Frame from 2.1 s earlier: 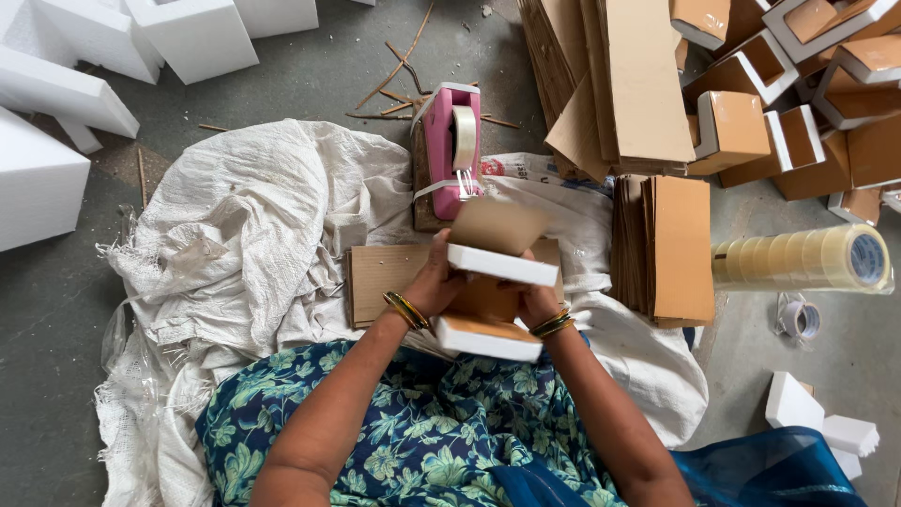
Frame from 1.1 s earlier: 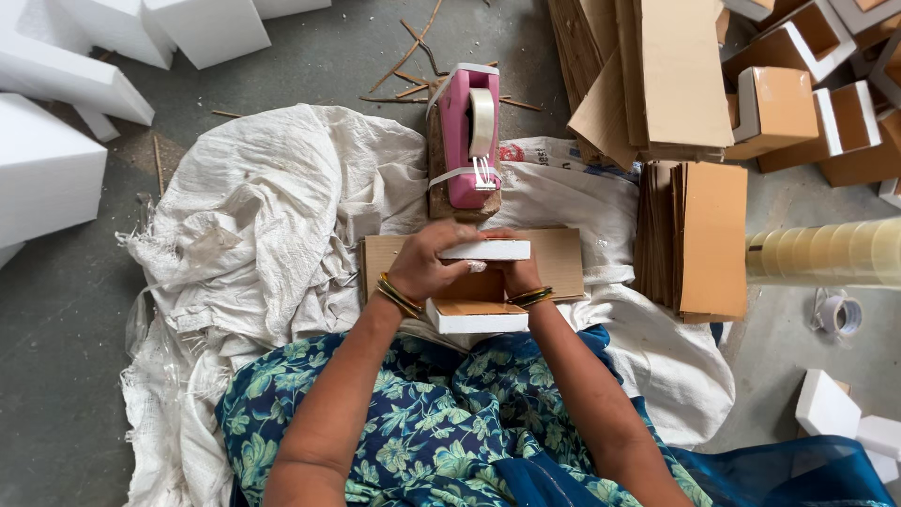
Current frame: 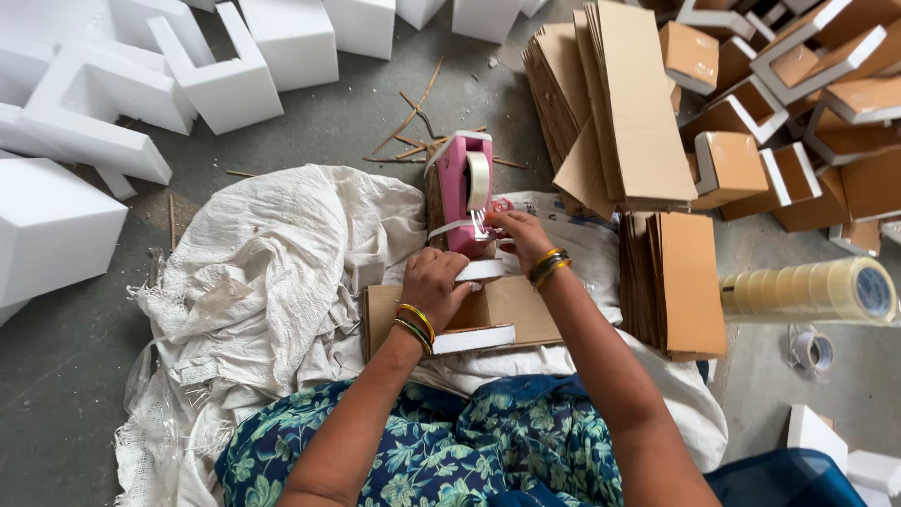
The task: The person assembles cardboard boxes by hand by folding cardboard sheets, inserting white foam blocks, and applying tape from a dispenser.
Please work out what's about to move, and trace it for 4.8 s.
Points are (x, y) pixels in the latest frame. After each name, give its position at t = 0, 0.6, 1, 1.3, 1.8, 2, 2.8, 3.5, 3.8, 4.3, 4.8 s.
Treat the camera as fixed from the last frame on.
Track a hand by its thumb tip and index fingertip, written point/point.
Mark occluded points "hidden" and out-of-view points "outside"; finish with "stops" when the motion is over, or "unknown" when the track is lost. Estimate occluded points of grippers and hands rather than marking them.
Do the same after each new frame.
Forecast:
cardboard-covered U-shaped foam block: (472, 303) (473, 305) (475, 309) (477, 322) (473, 328) (477, 326) (490, 304) (494, 322) stops
left hand: (474, 288)/(469, 265) (470, 290)/(467, 266) (484, 297)/(467, 268) (481, 306)/(473, 278) (483, 309)/(475, 280) (479, 306)/(475, 277) (460, 299)/(464, 276) (448, 216)/(442, 221) (466, 275)/(463, 270) (463, 315)/(431, 269) (446, 258)/(450, 253)
right hand: (497, 216)/(490, 216) (489, 287)/(485, 293) (491, 287)/(488, 287) (508, 259)/(499, 261) (479, 277)/(476, 280) (480, 282)/(482, 279) (502, 298)/(498, 265) (494, 297)/(487, 271) (486, 302)/(484, 276) stops

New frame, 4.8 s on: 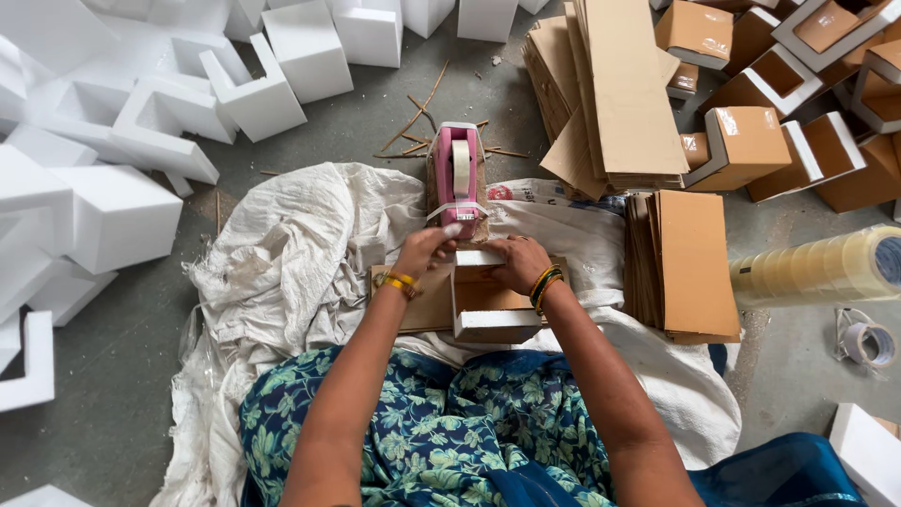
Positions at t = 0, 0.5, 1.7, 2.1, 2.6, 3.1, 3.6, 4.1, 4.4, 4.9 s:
cardboard-covered U-shaped foam block: (493, 296) (489, 299) (498, 262) (472, 266) (470, 263) (474, 274) (477, 273) (483, 276) stops
left hand: (448, 235)/(454, 231) (463, 258)/(462, 259) (464, 257)/(441, 238) (452, 257)/(444, 232) (453, 257)/(446, 233) (458, 244)/(455, 240) (466, 256)/(450, 243) (467, 255)/(448, 243) (467, 255)/(448, 244) (469, 258)/(463, 236)
right hand: (487, 273)/(479, 246) (487, 283)/(477, 259) (529, 263)/(539, 246) (548, 303)/(533, 276) (478, 192)/(478, 195) (480, 272)/(478, 280) (486, 285)/(483, 277) (477, 306)/(491, 287) (469, 288)/(479, 270) (475, 277)/(470, 268)

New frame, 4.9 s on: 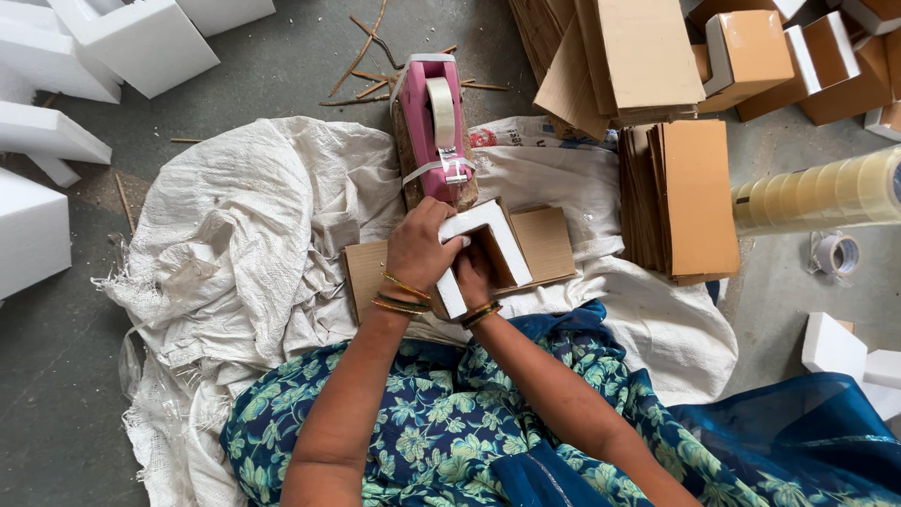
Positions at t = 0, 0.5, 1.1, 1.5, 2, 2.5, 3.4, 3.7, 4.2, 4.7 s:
cardboard-covered U-shaped foam block: (480, 251) (477, 256) (479, 265) (480, 266) (482, 269) (484, 285) (519, 265) (511, 263) (544, 214) (568, 203)
left hand: (463, 239)/(454, 214) (449, 241)/(440, 223) (457, 255)/(448, 189) (459, 255)/(445, 195) (462, 258)/(461, 232) (452, 236)/(446, 190) (499, 273)/(473, 213) (499, 268)/(470, 211) (445, 207)/(456, 211) (491, 257)/(489, 254)
right hand: (459, 246)/(451, 236) (435, 263)/(434, 255) (466, 193)/(465, 197) (460, 193)/(462, 197) (475, 225)/(473, 210) (482, 255)/(476, 242) (536, 234)/(532, 216) (530, 234)/(524, 215) (548, 213)/(539, 203) (575, 211)/(564, 203)

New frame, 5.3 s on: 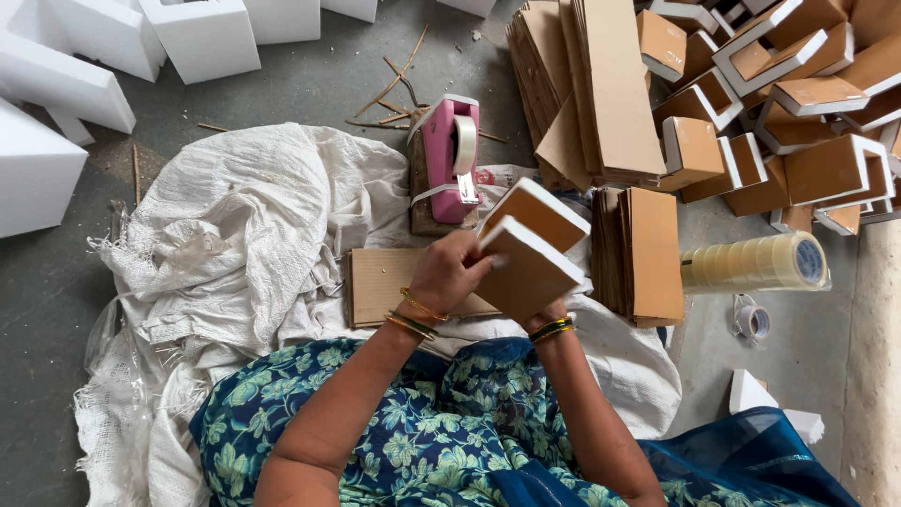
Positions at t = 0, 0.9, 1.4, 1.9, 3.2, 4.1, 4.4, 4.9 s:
cardboard-covered U-shaped foam block: (531, 251) (538, 261) (509, 275) (503, 275) (494, 277) (494, 276) (512, 267) hidden
left hand: (496, 255)/(479, 254) (505, 311)/(510, 251) (499, 303)/(492, 263) (493, 274)/(485, 248) (482, 279)/(482, 241) (484, 247)/(486, 231) (480, 267)/(474, 192) (492, 222)/(497, 139)
right hand: (528, 255)/(512, 241) (539, 272)/(519, 259) (540, 257)/(525, 254) (529, 283)/(523, 252) (544, 254)/(512, 246) (538, 256)/(517, 245) (556, 296)/(543, 251) (692, 163)/(750, 130)

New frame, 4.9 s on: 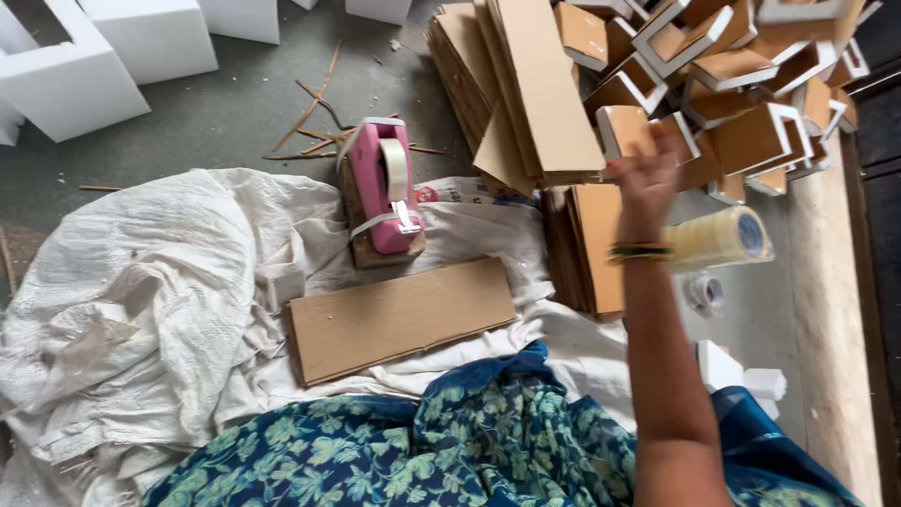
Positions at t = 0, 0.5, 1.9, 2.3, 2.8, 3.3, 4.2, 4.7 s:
white U-shaped foam block: (63, 70) (63, 70) (385, 387) (404, 355) (433, 335) (429, 341) (391, 338) (395, 340)
left hand: (407, 281)/(384, 201) (224, 355)/(132, 291) (305, 460)/(239, 411) (318, 424)/(254, 383) (311, 383)/(247, 350) (335, 352)/(273, 329) (373, 357)/(323, 324) (371, 352)/(335, 329)
right hand: (615, 159)/(665, 118) (201, 185)/(182, 160) (426, 367)/(429, 322) (444, 360)/(443, 300) (469, 337)/(470, 282) (457, 332)/(460, 283) (473, 288)/(471, 263) (462, 306)/(454, 304)

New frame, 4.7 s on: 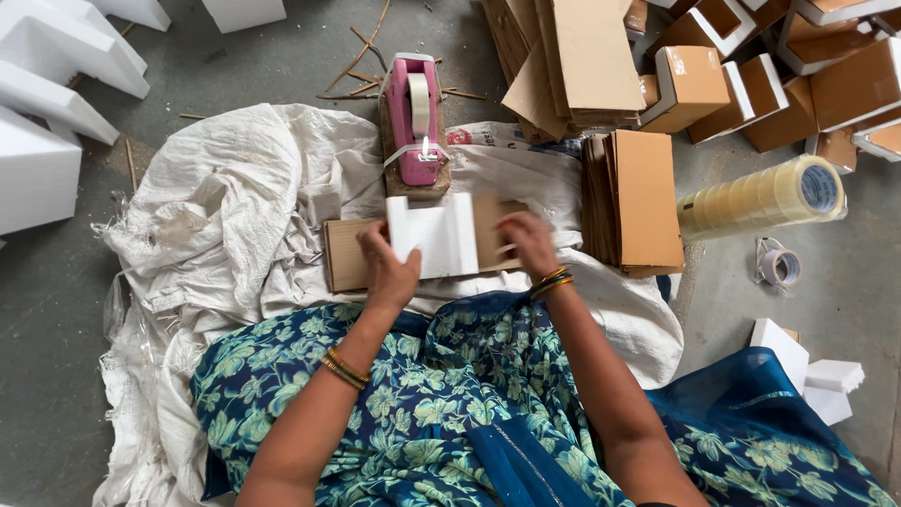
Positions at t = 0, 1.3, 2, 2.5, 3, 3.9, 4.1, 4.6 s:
white U-shaped foam block: (432, 237) (455, 229) (451, 254) (444, 268) (438, 272) (460, 240) (464, 242) (470, 239)
orange-brown cardboard sheet: (646, 199) (661, 190) (485, 250) (473, 234) (474, 243) (452, 223) (452, 227) (460, 232)
long tan cardboard sheet: (487, 235) (487, 235) (487, 235) (487, 235) (487, 235) (483, 317) stops
left hand: (414, 251)/(383, 223) (443, 288)/(444, 201) (449, 292)/(437, 202) (453, 292)/(447, 211) (451, 236)/(417, 190) (440, 232)/(423, 212) (440, 232)/(421, 208) (444, 236)/(417, 193)
right hand: (506, 226)/(500, 225) (633, 198)/(700, 182) (486, 227)/(503, 206) (496, 218)/(494, 208) (476, 230)/(477, 226) (459, 276)/(461, 256) (455, 265)/(465, 271) (513, 214)/(503, 193)

